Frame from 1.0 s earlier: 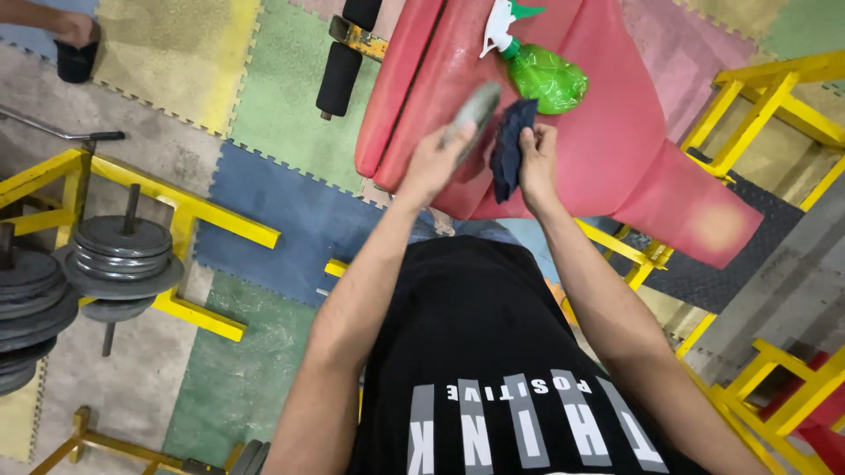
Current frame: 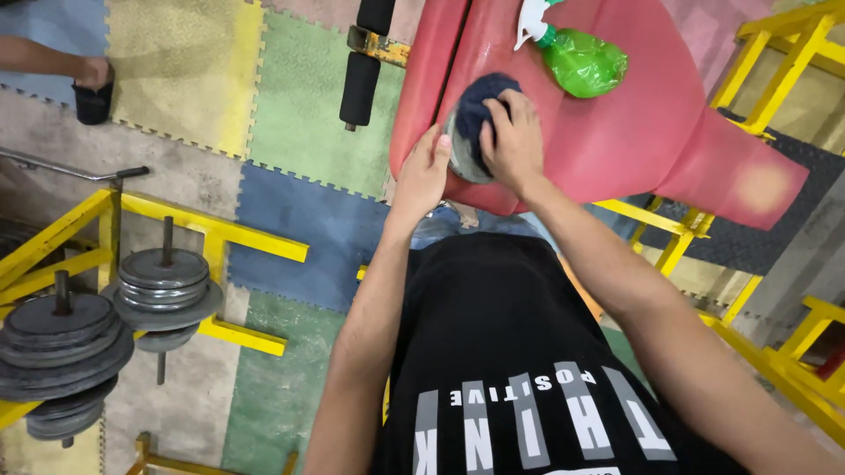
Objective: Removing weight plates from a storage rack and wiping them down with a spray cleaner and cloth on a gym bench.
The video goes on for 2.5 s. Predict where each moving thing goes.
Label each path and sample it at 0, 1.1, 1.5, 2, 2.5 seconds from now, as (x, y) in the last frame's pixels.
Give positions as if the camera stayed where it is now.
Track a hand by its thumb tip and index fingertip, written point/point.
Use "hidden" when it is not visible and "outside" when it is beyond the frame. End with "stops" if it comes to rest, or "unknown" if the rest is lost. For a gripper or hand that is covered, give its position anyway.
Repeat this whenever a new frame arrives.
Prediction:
dark blue cloth: (483, 112) (484, 114) (470, 122) (484, 108) (513, 147)
left hand: (444, 139)/(435, 125) (444, 147)/(438, 135) (431, 144)/(403, 117) (428, 145)/(412, 127) (436, 140)/(424, 122)
right hand: (479, 135)/(479, 109) (474, 134)/(465, 120) (444, 161)/(436, 144) (464, 119)/(469, 94) (506, 173)/(496, 149)

